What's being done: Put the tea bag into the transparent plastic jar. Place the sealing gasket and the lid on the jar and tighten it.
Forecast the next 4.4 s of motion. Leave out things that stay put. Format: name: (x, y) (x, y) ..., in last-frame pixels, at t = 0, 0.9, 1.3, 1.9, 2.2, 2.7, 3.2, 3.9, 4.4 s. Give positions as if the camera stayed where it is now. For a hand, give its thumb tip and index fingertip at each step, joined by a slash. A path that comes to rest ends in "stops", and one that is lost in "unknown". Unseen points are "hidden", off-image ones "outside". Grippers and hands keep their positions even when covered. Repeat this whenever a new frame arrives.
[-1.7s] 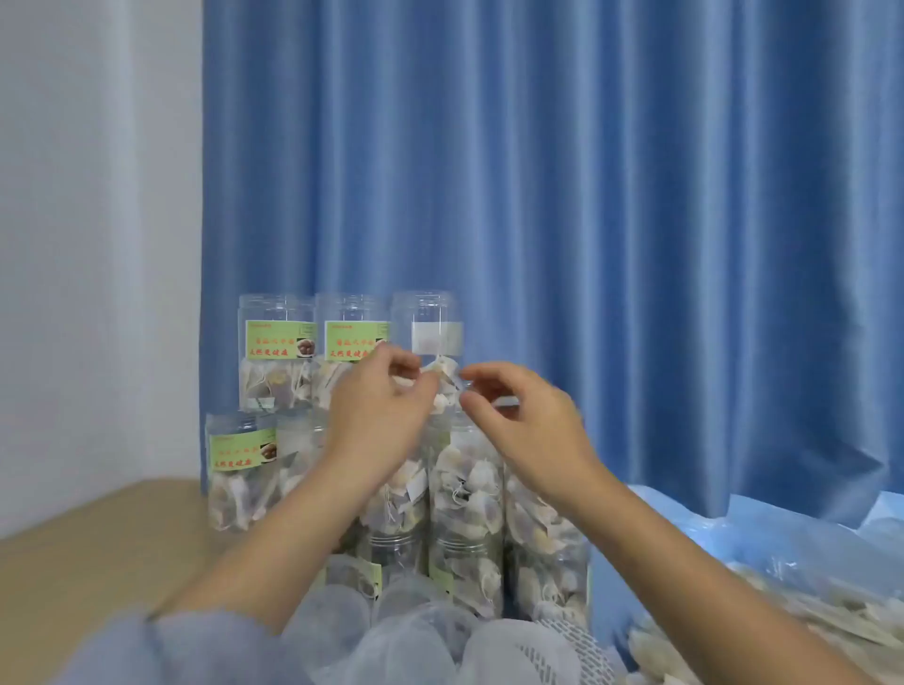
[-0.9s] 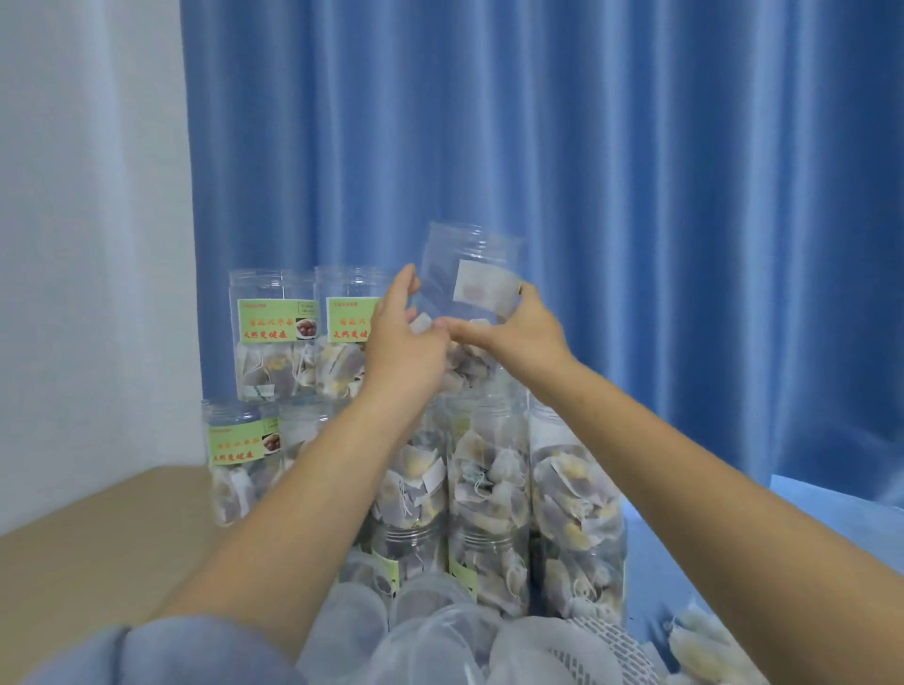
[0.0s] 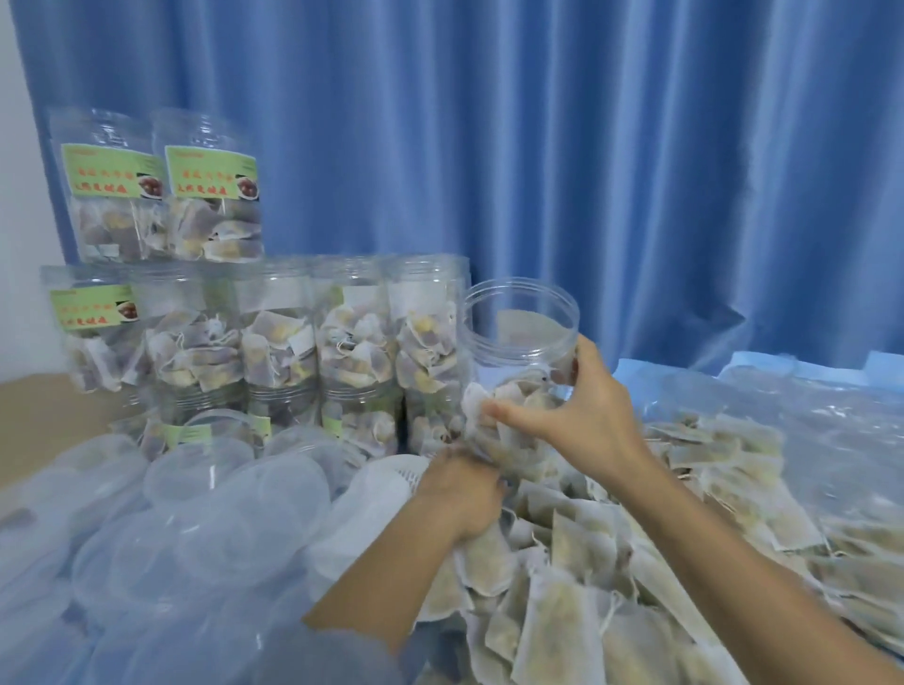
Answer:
clear plastic jar with label: (517, 376) (467, 441) (452, 462) (459, 461) (460, 460) (456, 415) (391, 402) (304, 452) (341, 463)
white tea bag: hidden hidden hidden (522, 477) (497, 357) (437, 421) (382, 442) (292, 476) (333, 471)
round white sealing gasket: hidden hidden hidden hidden hidden hidden hidden (362, 532) (441, 391)
left hand: (499, 470)/(497, 465) (461, 489)/(434, 458) (490, 490)/(397, 396) (491, 492)/(427, 398) (490, 495)/(424, 395) (499, 456)/(420, 350) (432, 418)/(361, 347) (362, 500)/(261, 397) (384, 483)/(303, 398)
right hand: (484, 406)/(534, 346) (449, 458)/(487, 416) (497, 416)/(481, 440) (515, 453)/(520, 463) (530, 340)/(518, 343) (518, 340)/(502, 355) (469, 340)/(424, 361) (383, 501)/(395, 508) (475, 391)/(480, 383)

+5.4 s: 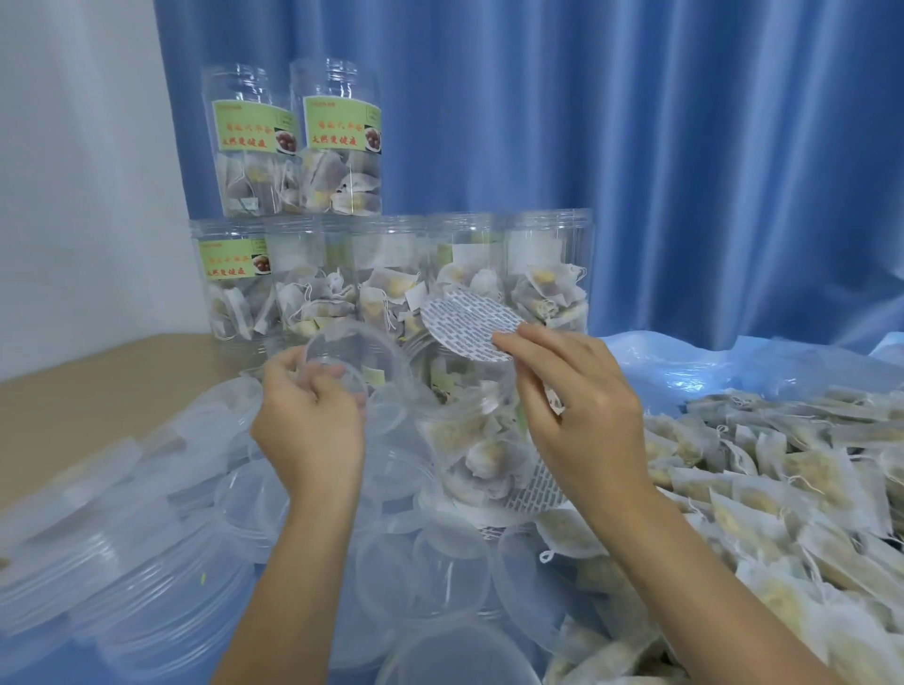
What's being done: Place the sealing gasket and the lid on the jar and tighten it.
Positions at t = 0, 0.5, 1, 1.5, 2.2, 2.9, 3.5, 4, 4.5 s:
clear plastic jar with label: (476, 431) (476, 431) (476, 431) (476, 431) (466, 377) (394, 358) (386, 361) (399, 380) (431, 349)
round white sealing gasket: (472, 325) (434, 303) (403, 305) (439, 331) (494, 298) (478, 345) (477, 347) (460, 374) (486, 326)
round clear plastic lid: (353, 376) (391, 315) (412, 315) (448, 341) (503, 304) (488, 354) (494, 354) (475, 378) (498, 329)
left hand: (305, 363)/(307, 343) (362, 315)/(375, 298) (390, 309)/(375, 278) (427, 337)/(416, 309) (532, 430)/(445, 323) (441, 427)/(421, 278) (429, 425)/(426, 276) (430, 441)/(422, 291) (478, 410)/(440, 270)
right hand: (528, 353)/(509, 331) (471, 306)/(456, 293) (443, 289)/(437, 268) (433, 323)/(482, 298) (518, 350)/(480, 222) (468, 392)/(474, 254) (459, 391)/(474, 260) (473, 440)/(423, 316) (442, 357)/(461, 242)

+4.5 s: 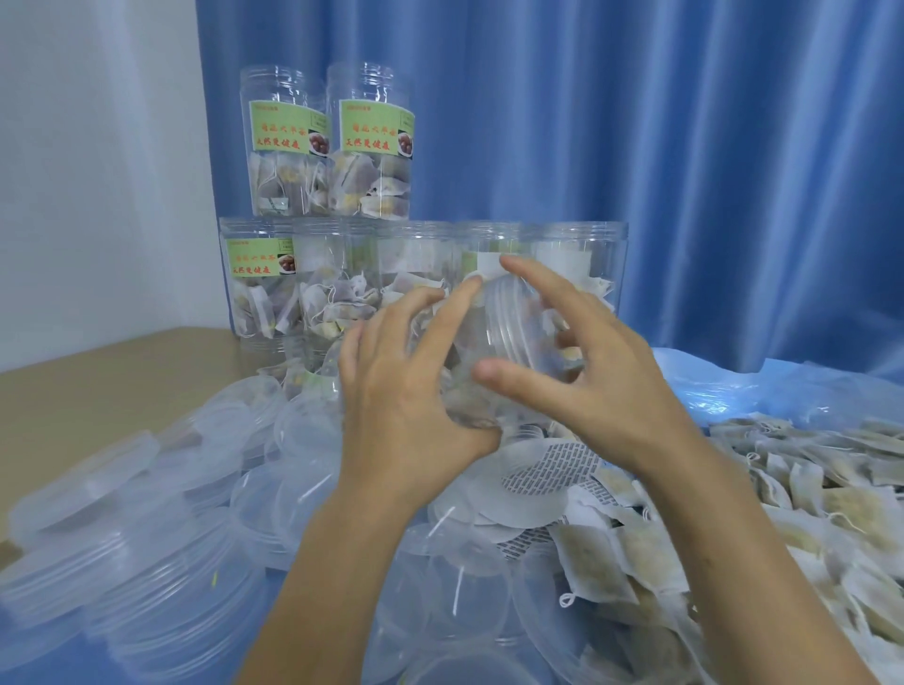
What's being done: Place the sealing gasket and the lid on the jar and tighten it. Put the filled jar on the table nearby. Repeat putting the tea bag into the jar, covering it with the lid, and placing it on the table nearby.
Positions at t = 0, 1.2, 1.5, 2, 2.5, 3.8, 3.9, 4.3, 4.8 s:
clear plastic jar with label: (449, 356) (100, 406) (94, 478) (200, 303) stops
clear plastic jar with green label: (371, 141) (371, 141) (371, 141) (371, 141) (371, 141) (371, 124) (377, 102) (451, 198) (513, 402)
round white sealing gasket: (518, 339) outside outside (61, 266) hidden hidden hidden hidden hidden
round clear plastic lid: (516, 339) (118, 311) (100, 387) (197, 278) stops
left hand: (506, 425)/(475, 279) outside outside (32, 395)/outside (123, 298)/(143, 271) (388, 157)/(300, 117) (396, 143)/(302, 96) (491, 187)/(419, 174) (519, 436)/(488, 376)
right hand: (479, 370)/(500, 252) outside outside (65, 384)/(97, 347) (110, 309)/(95, 298) (355, 167)/(384, 142) (356, 151)/(392, 117) (438, 218)/(474, 203) (516, 428)/(534, 409)

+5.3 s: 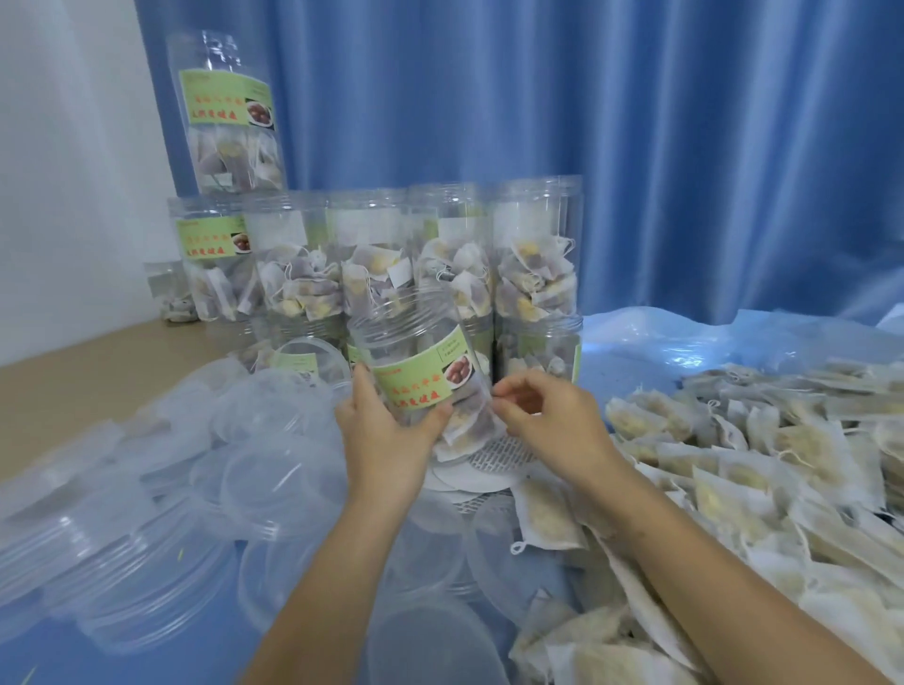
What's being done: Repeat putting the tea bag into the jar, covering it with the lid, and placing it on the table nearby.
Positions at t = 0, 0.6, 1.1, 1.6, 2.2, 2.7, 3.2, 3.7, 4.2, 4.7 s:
clear plastic jar with green label: (425, 377) (423, 383) (414, 376) (414, 383) (421, 384) (421, 384) (408, 415) stops
white tea bag: (547, 514) (558, 522) (492, 410) hidden hidden hidden hidden hidden hidden hidden
round white sealing gasket: hidden hidden hidden hidden (508, 454) (499, 347) (408, 364) (409, 337) (419, 363) (422, 365)
round clear plastic lid: hidden hidden hidden hidden hidden hidden (351, 415) (409, 369) (419, 368) (421, 366)
left hand: (454, 409)/(388, 358) (464, 404)/(385, 354) (443, 395)/(361, 340) (445, 394)/(360, 342) (444, 392)/(360, 341) (447, 398)/(366, 332) (397, 445)/(398, 449) (337, 289)/(351, 308) (420, 314)/(394, 296) (427, 323)/(405, 312)
right hand: (491, 401)/(485, 394) (524, 524)/(522, 478) (471, 413)/(468, 380) (437, 305)/(433, 286) (504, 446)/(539, 433) (500, 339)/(499, 348) (442, 345)/(430, 334) (452, 318)/(430, 326) (426, 339)/(438, 302) (382, 432)/(410, 291)

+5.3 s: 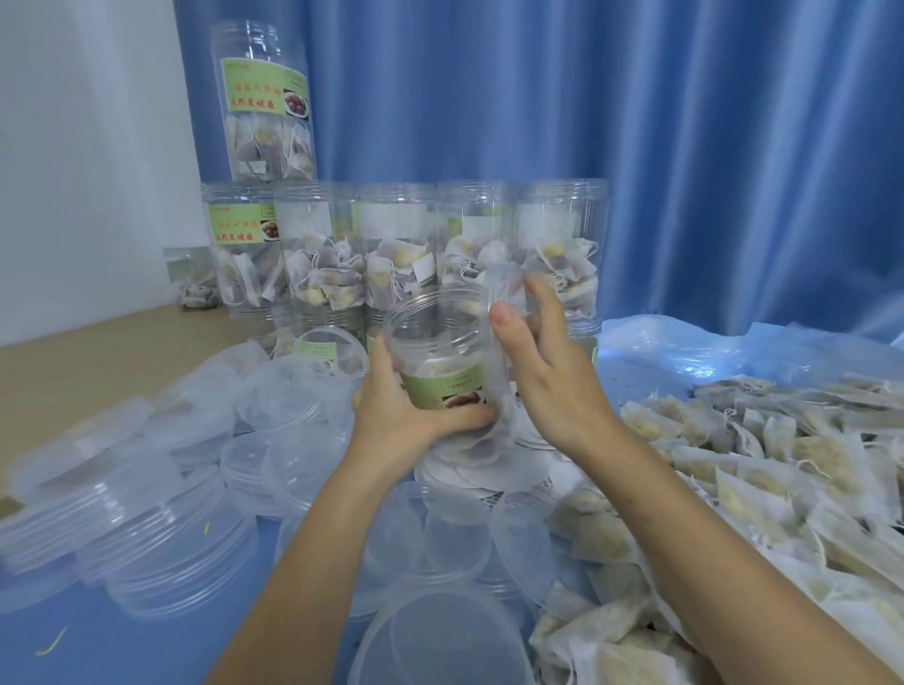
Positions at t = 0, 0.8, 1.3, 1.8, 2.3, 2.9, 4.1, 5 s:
clear plastic jar with green label: (448, 374) (437, 336) (446, 347) (442, 366) (434, 359) (434, 338) outside (121, 214)
round white sealing gasket: (507, 332) (511, 330) (519, 343) (503, 356) (511, 353) (470, 315) outside hidden
round clear plastic lid: (507, 332) (507, 330) (514, 343) (499, 356) (507, 353) (465, 318) outside (117, 196)
left hand: (507, 424)/(428, 330) (471, 410)/(449, 268) (462, 425)/(457, 285) (469, 432)/(455, 289) (465, 421)/(460, 285) (480, 384)/(436, 265) outside (121, 278)/(130, 234)
right hand: (499, 306)/(519, 265) (481, 355)/(508, 258) (500, 368)/(518, 283) (493, 432)/(466, 293) (478, 373)/(491, 252) (425, 362)/(491, 241) outside (122, 255)/(127, 240)

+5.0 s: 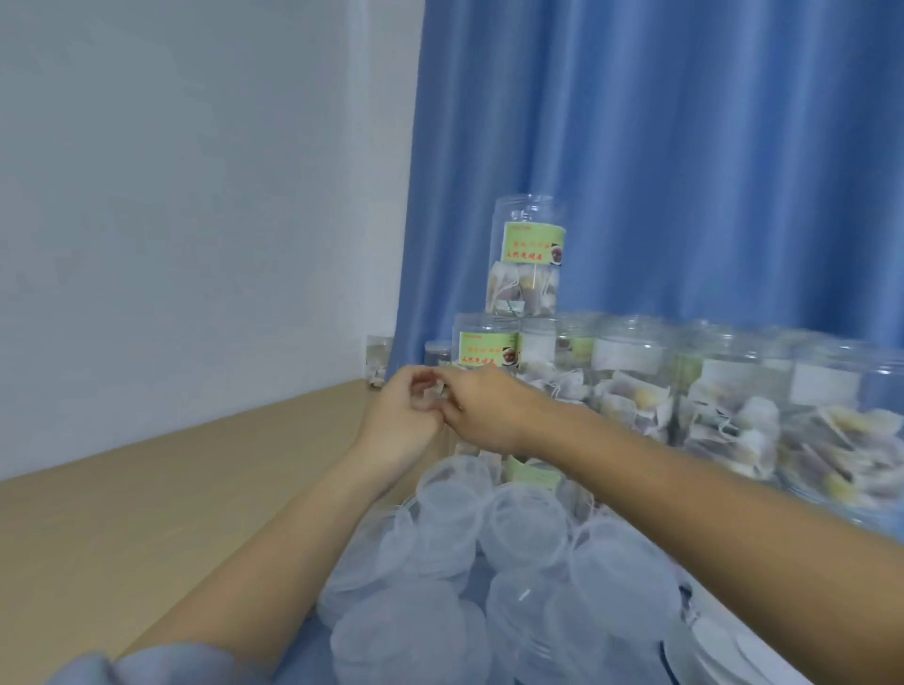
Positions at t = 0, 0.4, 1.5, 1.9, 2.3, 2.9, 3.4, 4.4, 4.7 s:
clear plastic jar with green label: (525, 257) (525, 257) (601, 259) (813, 489) (831, 605) (743, 572) (755, 564) (770, 579) (754, 575)
left hand: (434, 415)/(442, 376) (595, 303)/(573, 284) (678, 274)/(554, 250) outside/(755, 456) outside/(746, 547) (789, 600)/(666, 505) (773, 608)/(696, 510) (868, 669)/(689, 538) (825, 647)/(683, 531)
right hand: (439, 397)/(431, 377) (582, 287)/(567, 281) (589, 293)/(623, 259) (813, 548)/(796, 469) (865, 671)/(873, 596) outside/(850, 609) outside/(861, 646) outside outside

